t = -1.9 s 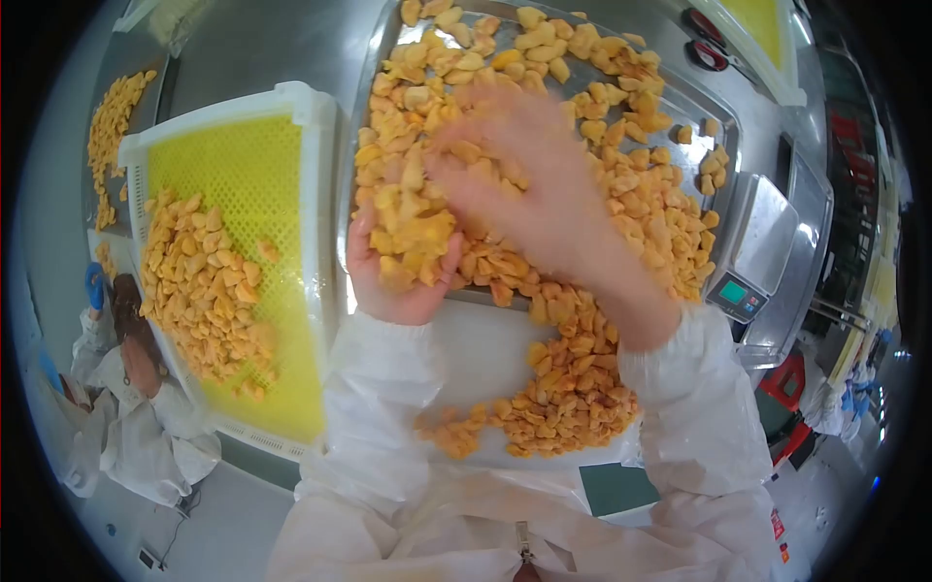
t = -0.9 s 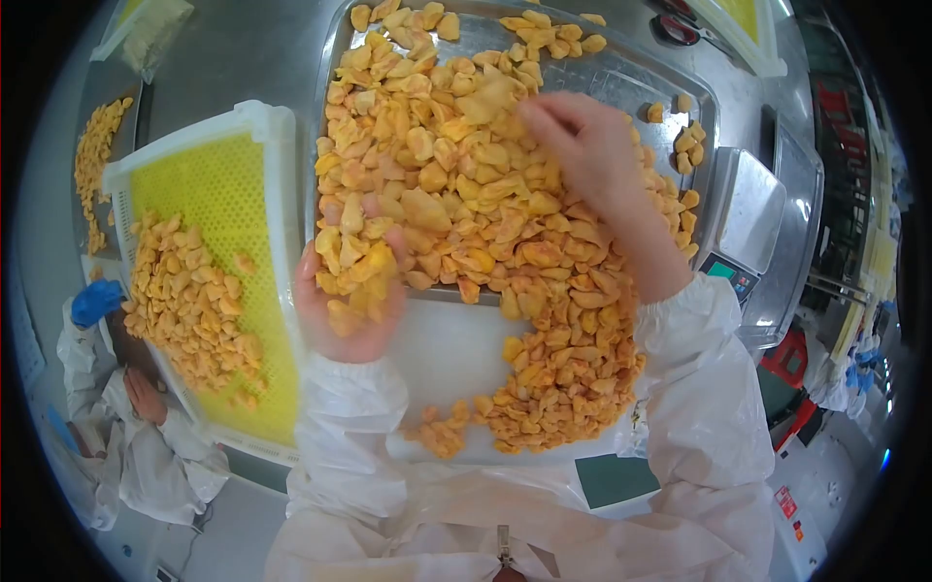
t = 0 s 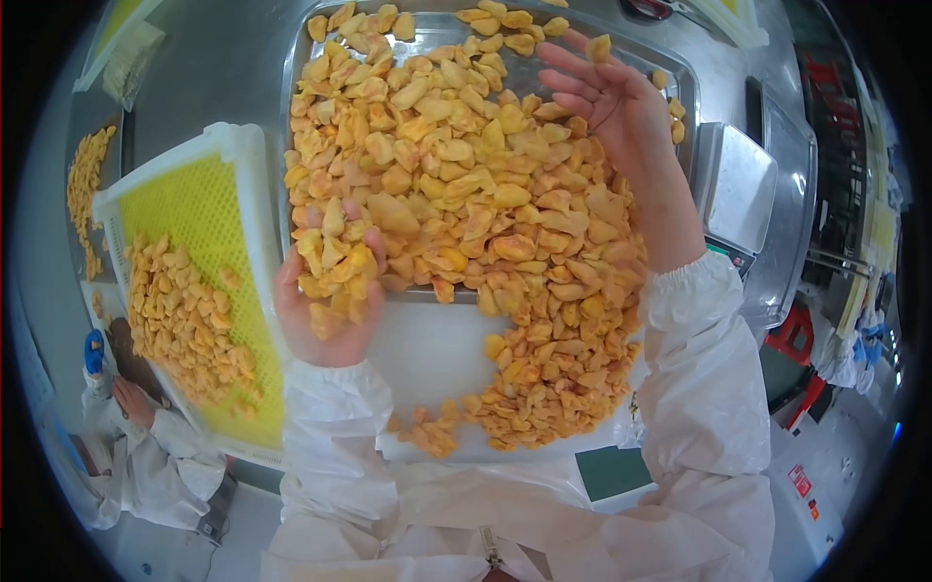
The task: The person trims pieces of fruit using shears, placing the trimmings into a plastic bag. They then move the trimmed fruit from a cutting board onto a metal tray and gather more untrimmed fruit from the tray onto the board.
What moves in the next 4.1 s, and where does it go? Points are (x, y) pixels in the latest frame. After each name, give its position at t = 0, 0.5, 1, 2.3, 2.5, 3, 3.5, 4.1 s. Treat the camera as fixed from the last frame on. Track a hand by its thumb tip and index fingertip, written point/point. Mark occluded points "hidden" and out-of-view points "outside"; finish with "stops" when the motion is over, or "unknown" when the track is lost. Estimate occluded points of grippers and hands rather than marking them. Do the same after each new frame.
handful of yellow fruit pieces: (335, 272) (342, 275) (350, 270) (331, 314) (323, 320) (347, 331) (340, 357) (326, 361)
yellow fruit piece: (556, 3) (556, 3) (556, 3) outside (515, 24) hidden hidden hidden
left hand: (290, 254)/(320, 203) (302, 254)/(332, 207) (302, 249)/(330, 204) (283, 294)/(303, 246) (278, 297)/(299, 257) (299, 322)/(326, 273) (296, 350)/(311, 302) (283, 357)/(303, 311)
right hand: (608, 61)/(569, 39) (575, 42)/(575, 29) outside outside (532, 47)/(530, 41) (515, 85)/(526, 70) (463, 171)/(462, 156) (440, 157)/(451, 131)

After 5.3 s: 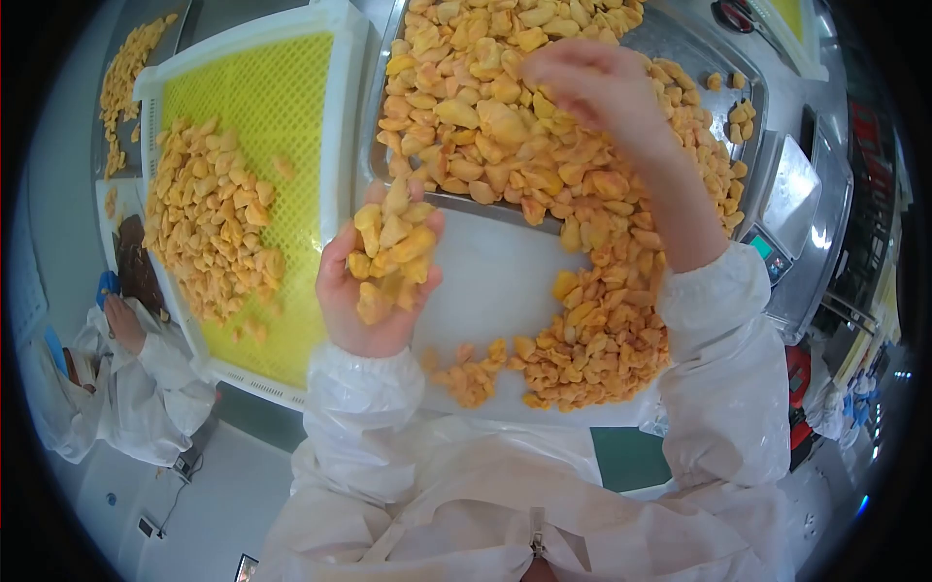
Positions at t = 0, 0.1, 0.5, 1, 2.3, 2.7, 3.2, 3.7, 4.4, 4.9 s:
handful of yellow fruit pieces: (390, 250) (392, 253) (379, 260) (380, 264) (497, 352) (479, 355) stops
yellow fruit piece: hidden hidden hidden hidden (418, 244) (418, 244) (435, 159) hidden hidden hidden
left hand: (345, 228)/(373, 179) (347, 228)/(375, 180) (329, 241)/(367, 193) (329, 246)/(357, 198) (502, 375)/(515, 358) (405, 272)/(405, 241) (417, 162)/(426, 142) (421, 85)/(418, 67) (452, 141)/(456, 141) (502, 100)/(495, 101)
right hand: (550, 82)/(526, 66) (512, 105)/(507, 81) (531, 89)/(513, 76) (413, 111)/(416, 82) (551, 382)/(548, 364) (565, 198)/(559, 180) (491, 129)/(489, 117) (667, 144)/(666, 126) (636, 183)/(638, 174) (576, 85)/(586, 61)

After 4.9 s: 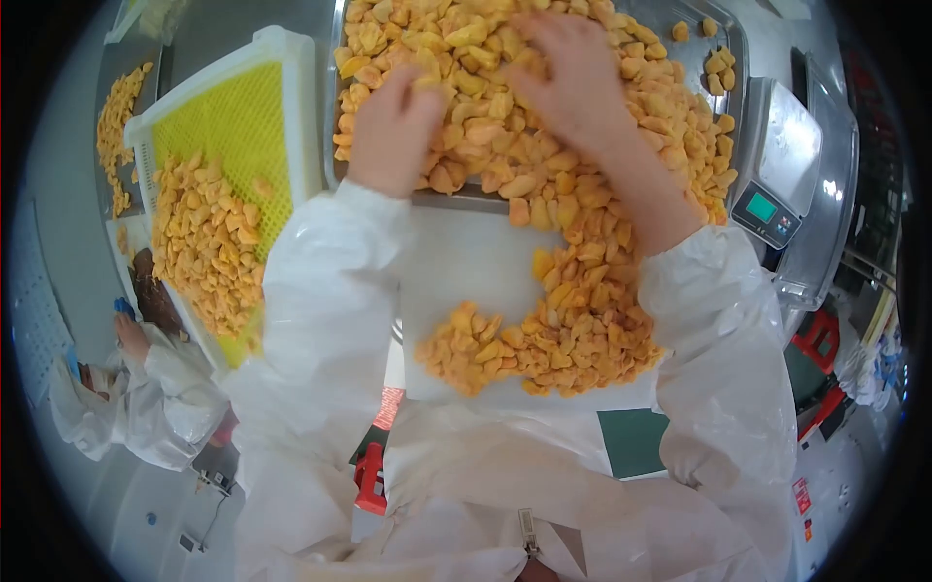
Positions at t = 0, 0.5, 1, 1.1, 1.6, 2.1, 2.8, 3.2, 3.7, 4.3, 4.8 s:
small handful of yellow fruit pieces: hidden hidden hidden hidden hidden (367, 82) hidden hidden (499, 38) hidden hidden
left hand: (433, 93)/(432, 94) (468, 55)/(459, 32) (390, 29)/(409, 16) (376, 12)/outside (451, 69)/(437, 51) (362, 46)/(383, 45) (565, 77)/(563, 57) (597, 38)/(583, 14) outside/(509, 9) (502, 79)/(508, 53) (440, 180)/(421, 144)
right hand: (512, 60)/(519, 34) (521, 49)/(512, 20) (625, 4)/outside outside (533, 51)/(521, 26) (588, 37)/(575, 4) (687, 79)/(691, 51) (636, 33)/(640, 17) (531, 73)/(530, 50) (578, 140)/(561, 120) (518, 192)/(493, 176)

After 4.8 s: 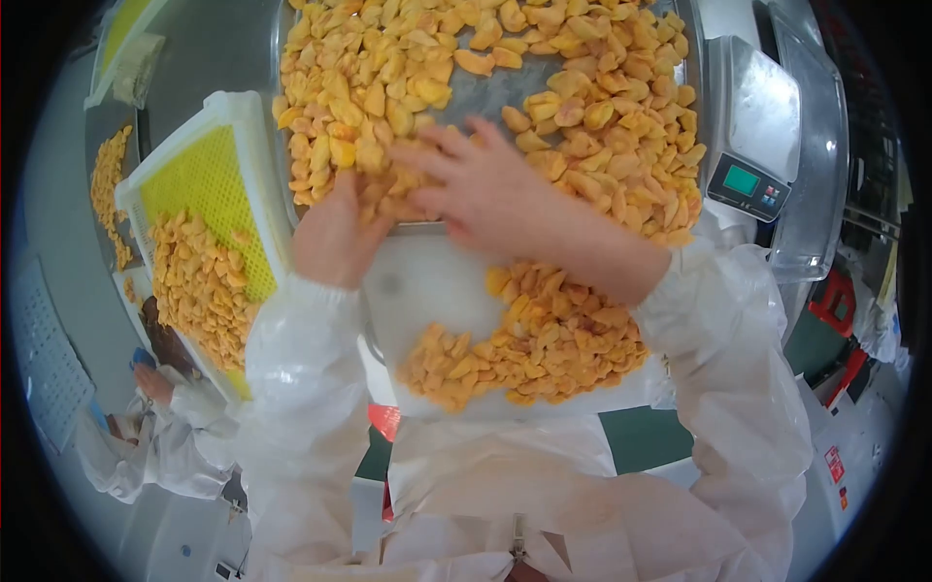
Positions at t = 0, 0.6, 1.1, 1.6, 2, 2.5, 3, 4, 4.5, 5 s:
small handful of yellow fruit pieces: hidden (333, 284) (322, 259) (311, 232) (311, 204) (313, 162) (348, 224) (389, 252) (360, 253) (369, 256)
left hand: (384, 210)/(364, 178) (344, 268)/(319, 240) (358, 250)/(357, 246) (327, 225)/(314, 185) (348, 132)/(361, 103) (339, 152)/(349, 115) (318, 174)/(355, 165) (365, 212)/(400, 180) (343, 220)/(365, 190) (375, 218)/(392, 183)
right hand: (457, 211)/(426, 201) (573, 39)/(567, 15) (503, 35)/(500, 56) (420, 100)/(419, 92) (522, 101)/(520, 77) (430, 90)/(408, 53) (484, 105)/(492, 61) (461, 166)/(444, 149) (533, 60)/(532, 58) (554, 143)/(551, 130)

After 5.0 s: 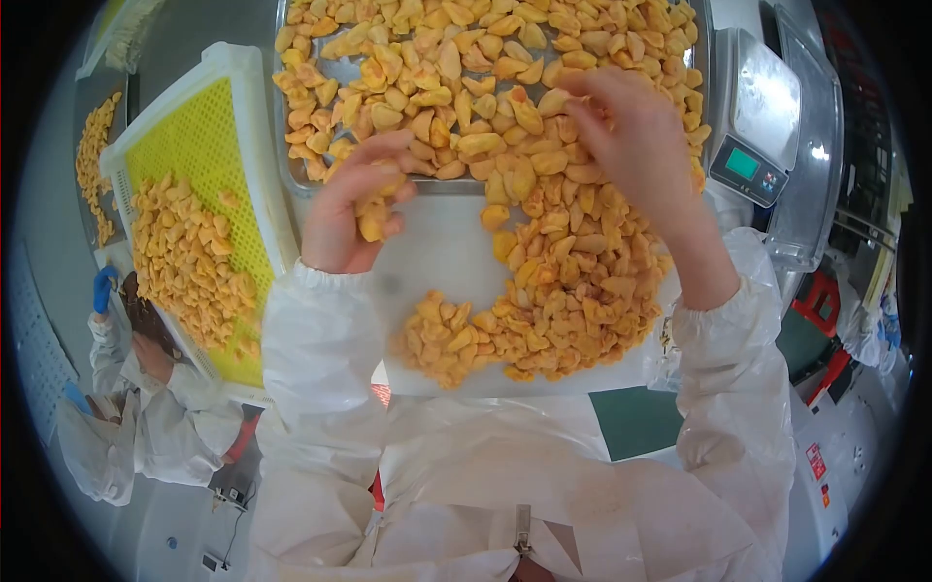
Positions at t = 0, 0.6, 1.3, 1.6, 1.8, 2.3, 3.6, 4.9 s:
small handful of yellow fruit pieces: (374, 210) (409, 199) (364, 208) (332, 161) (328, 176) (334, 168) (343, 235) (421, 272)
left hand: (385, 167)/(403, 135) (395, 149)/(431, 133) (344, 163)/(377, 142) (300, 141)/(334, 106) (290, 154)/(325, 116) (297, 145)/(332, 103) (319, 202)/(336, 189) (422, 250)/(429, 212)
right hand: (578, 102)/(573, 90) (420, 128)/(415, 87) outside (367, 71)/(352, 56) outside outside (472, 91)/(473, 62) (655, 171)/(662, 151)

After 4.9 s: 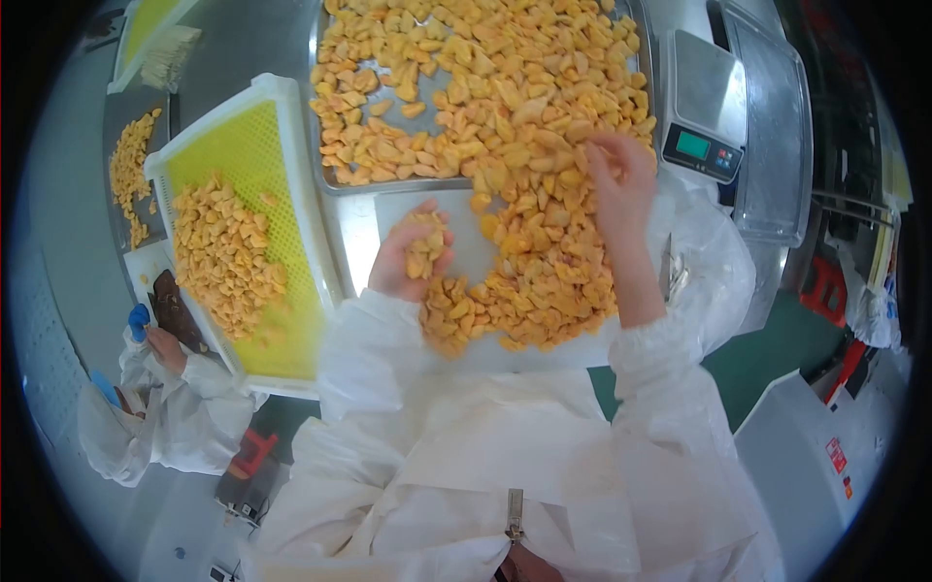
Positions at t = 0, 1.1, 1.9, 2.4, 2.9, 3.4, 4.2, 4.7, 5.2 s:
small handful of yellow fruit pieces: (425, 244) (415, 191) (467, 257) (447, 294) (464, 279) (469, 283) (418, 256) (416, 254) (428, 263)
scoop of orange fruit pieces: (575, 269) (575, 269) (575, 269) (575, 269) (581, 279) (567, 129) hidden hidden hidden
left hand: (425, 225)/(430, 202) (424, 199)/(420, 161) (481, 230)/(488, 214) (455, 278)/(457, 265) (482, 280)/(480, 269) (483, 283)/(482, 270) (441, 257)/(439, 246) (433, 255)/(434, 246) (433, 264)/(433, 250)
right hand: (593, 151)/(597, 137) (586, 178)/(589, 162) (555, 115)/(561, 108) (608, 328)/(597, 315) (632, 294)/(594, 273) (634, 135)/(601, 115) (417, 84)/(438, 45) (530, 92)/(532, 82) (447, 86)/(444, 74)

